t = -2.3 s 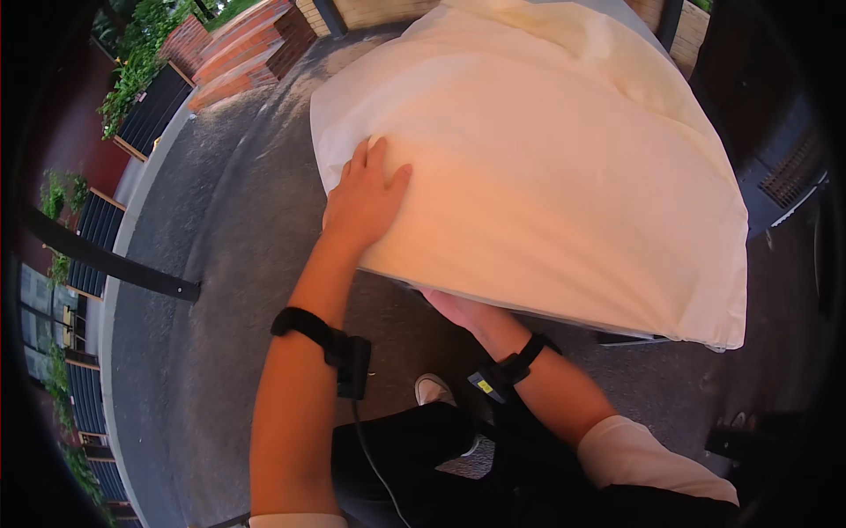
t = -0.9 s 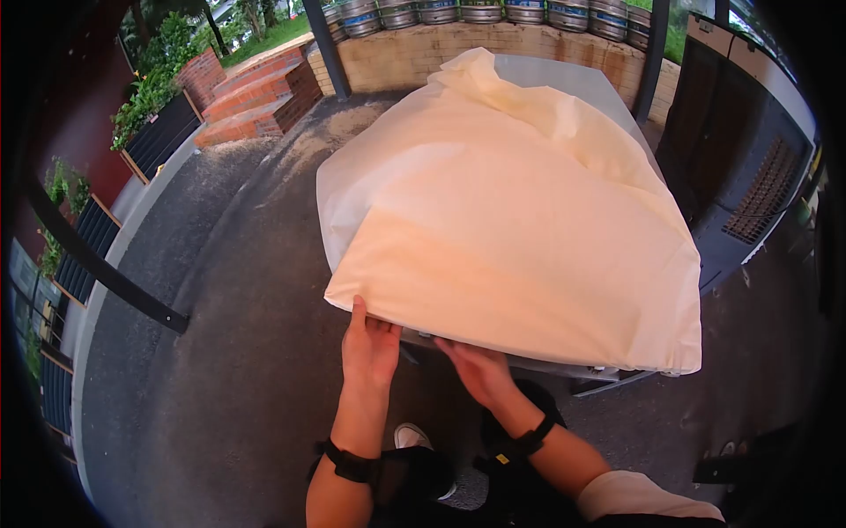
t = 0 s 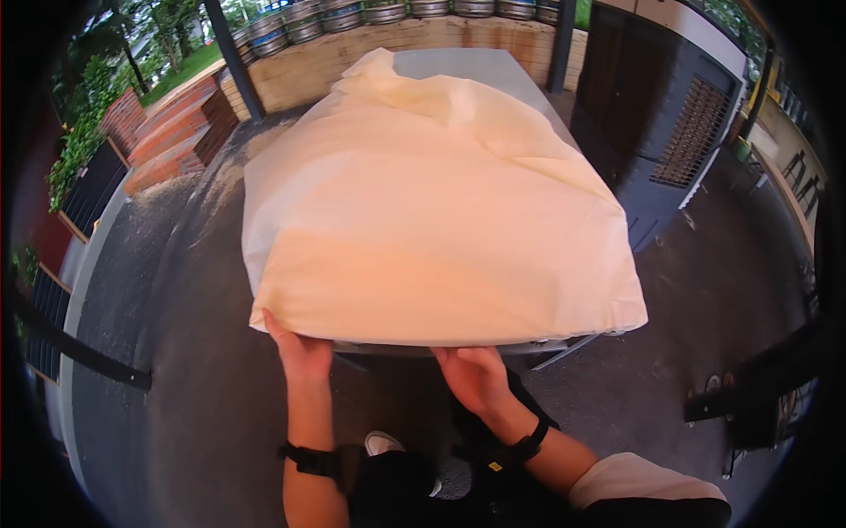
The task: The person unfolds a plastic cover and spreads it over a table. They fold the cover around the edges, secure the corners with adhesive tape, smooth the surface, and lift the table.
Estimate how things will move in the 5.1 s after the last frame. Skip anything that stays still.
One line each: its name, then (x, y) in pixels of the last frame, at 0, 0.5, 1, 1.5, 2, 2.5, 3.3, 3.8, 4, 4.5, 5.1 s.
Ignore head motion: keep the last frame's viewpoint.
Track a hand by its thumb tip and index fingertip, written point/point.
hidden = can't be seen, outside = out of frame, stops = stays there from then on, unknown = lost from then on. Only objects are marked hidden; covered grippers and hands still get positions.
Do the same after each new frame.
cream plastic table cover: (443, 218) (445, 221) (444, 217) (451, 226) (442, 229) (442, 229) (420, 252) (394, 189) (394, 186) (427, 217) (448, 233)
left hand: (262, 307)/(289, 282) (259, 308)/(289, 280) (267, 311)/(294, 284) (284, 322)/(319, 302) (245, 398)/(258, 407) (140, 254)/(142, 263) (339, 55)/(352, 52) (369, 47)/(393, 51) (406, 34)/(418, 44) (455, 41)/(455, 45) (520, 53)/(521, 54)
right hand: (458, 354)/(452, 318) (457, 344)/(447, 314) (466, 334)/(448, 303) (462, 313)/(448, 302) (294, 337)/(304, 364) (267, 129)/(272, 138) (370, 70)/(367, 83) (399, 36)/(397, 39) (425, 27)/(424, 31) (399, 29)/(405, 32) (409, 48)/(406, 54)

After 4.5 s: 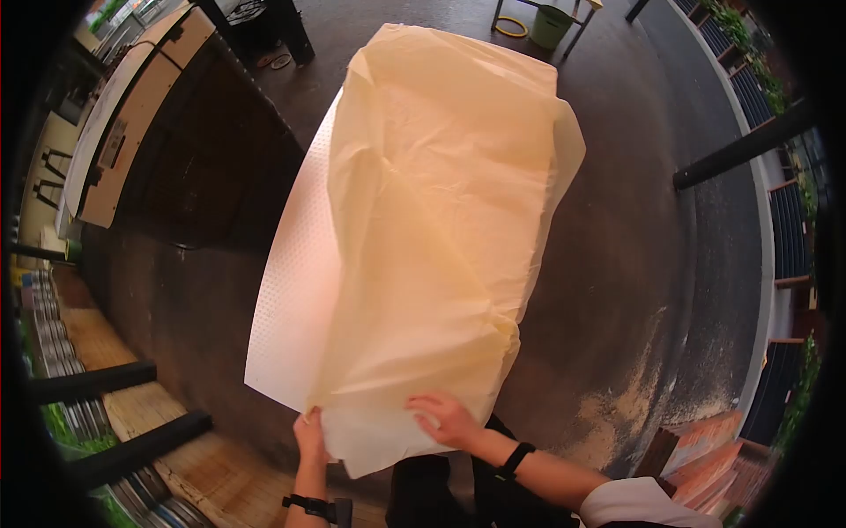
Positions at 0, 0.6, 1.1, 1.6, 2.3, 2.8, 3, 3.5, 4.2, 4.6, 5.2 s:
cream plastic table cover: (436, 238) (418, 236) (427, 236) (427, 232) (421, 233) (423, 231) (423, 232) (422, 232) (423, 246) (423, 230) (423, 223)
left hand: (316, 409)/(319, 407) (224, 385)/(224, 390) (236, 356)/(220, 336) (284, 379)/(272, 352) (281, 381)/(269, 355) (279, 371)/(266, 344) (278, 374)/(265, 348) (274, 377)/(261, 352) (271, 386)/(260, 362) (272, 392)/(257, 367) (252, 366)/(246, 357)
right hand: (420, 421)/(412, 405) (403, 415)/(416, 388) (389, 420)/(407, 398) (456, 430)/(483, 418) (456, 438)/(483, 430) (453, 423)/(481, 411) (453, 426)/(480, 415) (454, 428)/(481, 418) (448, 433)/(474, 421) (440, 436)/(463, 426) (447, 448)/(458, 446)

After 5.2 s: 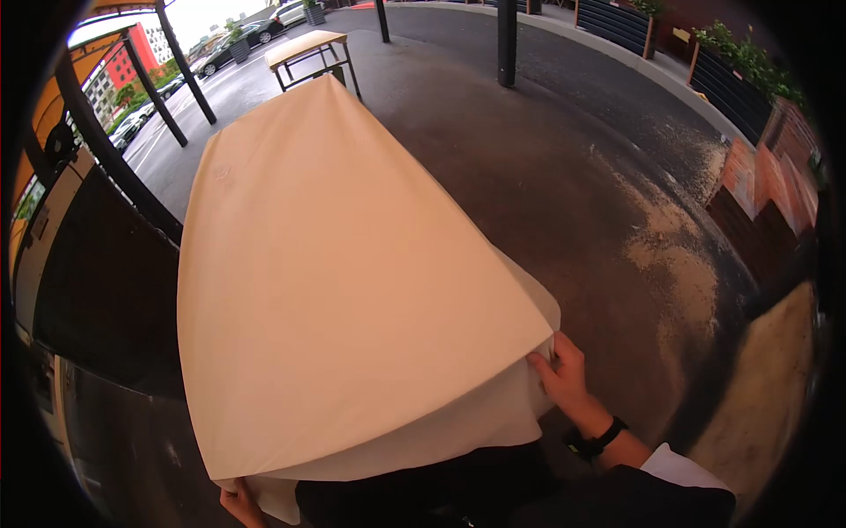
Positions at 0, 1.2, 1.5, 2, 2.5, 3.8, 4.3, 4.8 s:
cream plastic table cover: (337, 257) (354, 271) (348, 274) (343, 267) (338, 266) (293, 262) (279, 272) (264, 286)
left hand: (238, 477)/(233, 475) (525, 380)/(514, 376) (511, 384)/(511, 386) (485, 380)/(481, 365) (469, 381)/(465, 361) (447, 377)/(453, 357) (297, 503)/(277, 488) (241, 477)/(231, 471)
right hand: (530, 355)/(539, 339) (521, 414)/(525, 403) (530, 358)/(522, 344) (528, 374)/(513, 361) (490, 361)/(481, 354) (526, 372)/(503, 349) (527, 354)/(495, 322) (527, 351)/(498, 327)

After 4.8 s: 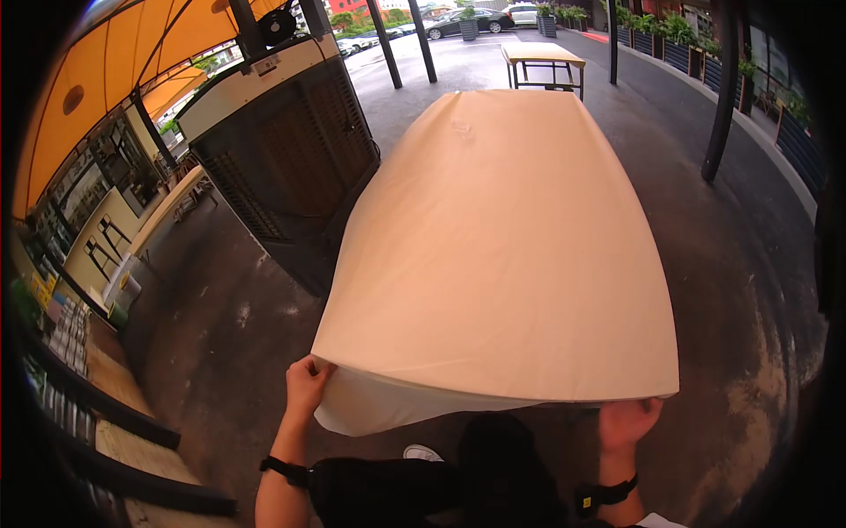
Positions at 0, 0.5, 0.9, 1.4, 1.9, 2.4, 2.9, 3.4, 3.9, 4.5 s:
cream plastic table cover: (502, 231) (494, 230) (502, 230) (495, 232) (500, 236) (495, 238) (470, 254) (466, 254) (467, 251) (490, 245)
left hand: (335, 367)/(327, 358) (338, 392)/(337, 385) (357, 381)/(351, 374) (361, 381)/(357, 375) (361, 381)/(360, 375) (361, 381)/(361, 375) (362, 384)/(363, 377) (356, 373)/(372, 369) (366, 361)/(368, 355) (359, 369)/(360, 355)
right hand: (654, 395)/(647, 364) (653, 398)/(646, 366) (651, 399)/(644, 367) (654, 397)/(637, 372) (661, 397)/(640, 356) (662, 392)/(637, 352) (388, 425)/(406, 376) (388, 377)/(392, 367) (400, 403)/(406, 382) (386, 364)/(391, 339)

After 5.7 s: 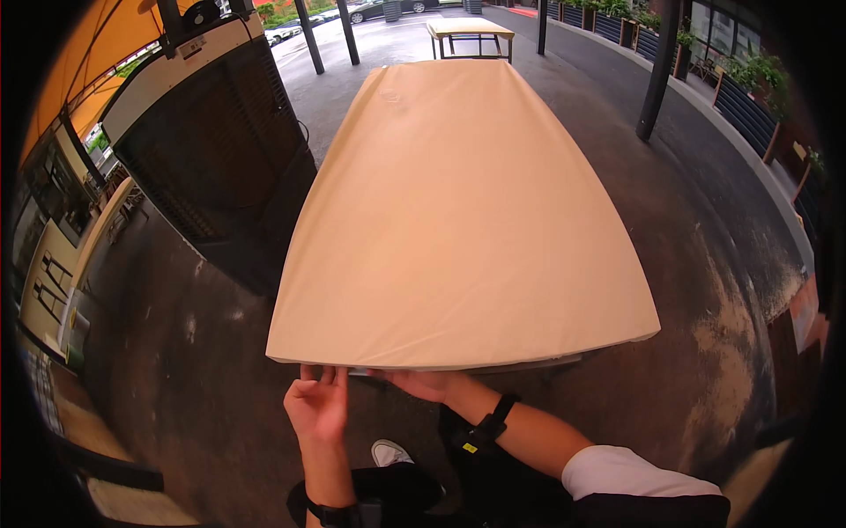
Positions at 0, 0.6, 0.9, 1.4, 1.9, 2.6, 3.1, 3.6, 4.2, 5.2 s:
cream plastic table cover: (456, 205) (449, 205) (450, 204) (454, 202) (461, 208) (461, 207) (445, 208) (479, 229) stops
clear plastic clip: hidden hidden hidden hidden hidden hidden hidden hidden (396, 83) (422, 122)
left hand: (309, 385)/(309, 352) (288, 342)/(309, 321) (294, 335)/(314, 315) (288, 337)/(314, 310) (291, 339)/(321, 308) (297, 340)/(332, 311) (303, 349)/(339, 320) (354, 381)/(388, 398) (380, 118)/(378, 107) (430, 151)/(433, 148)
right hand: (391, 346)/(368, 337) (372, 372)/(361, 343) (365, 372)/(357, 344) (387, 362)/(381, 333) (465, 362)/(456, 335) (526, 353)/(509, 323) (526, 355)/(505, 313) (539, 417)/(533, 417) (624, 415)/(617, 421) (581, 242)/(577, 237)

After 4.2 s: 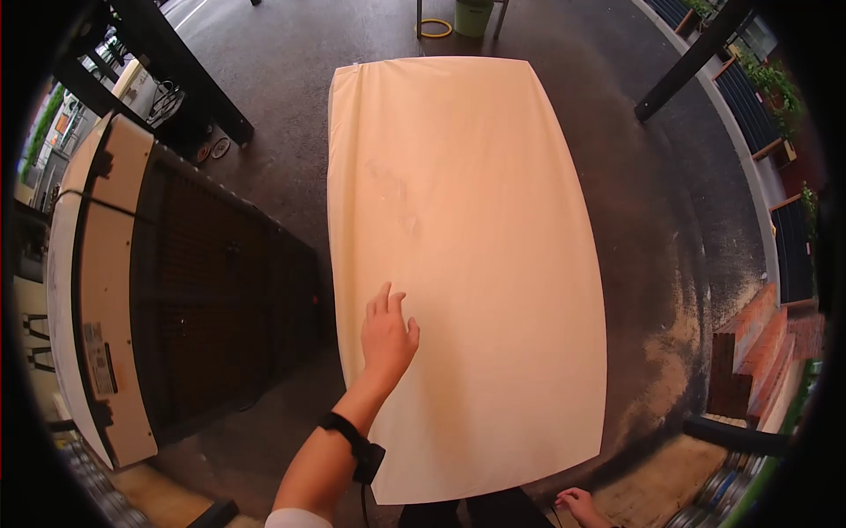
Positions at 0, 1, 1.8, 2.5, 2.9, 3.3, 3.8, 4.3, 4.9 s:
clear plastic clip: (411, 222) (480, 404) (512, 504) (555, 483) (567, 483) (573, 472) (573, 472) (578, 477) hidden
clear plastic clip: (398, 198) hidden (502, 503) (538, 495) (557, 489) (559, 489) (563, 484) (566, 480) (552, 484)
left hand: (408, 322)/(400, 300) (480, 408)/(483, 403) (506, 495)/(510, 493) (551, 481)/(549, 477) (558, 464)/(557, 459) (561, 464)/(564, 458) (559, 458)/(559, 454) (565, 455)/(568, 451) (554, 459)/(556, 454)
right hand: (563, 496)/(559, 497) (562, 479)/(563, 469) (511, 494)/(510, 492) (556, 468)/(552, 469) (563, 475)/(566, 471) (572, 464)/(562, 467) (567, 466)/(564, 465) (573, 467)/(569, 466) (568, 469)/(574, 465)

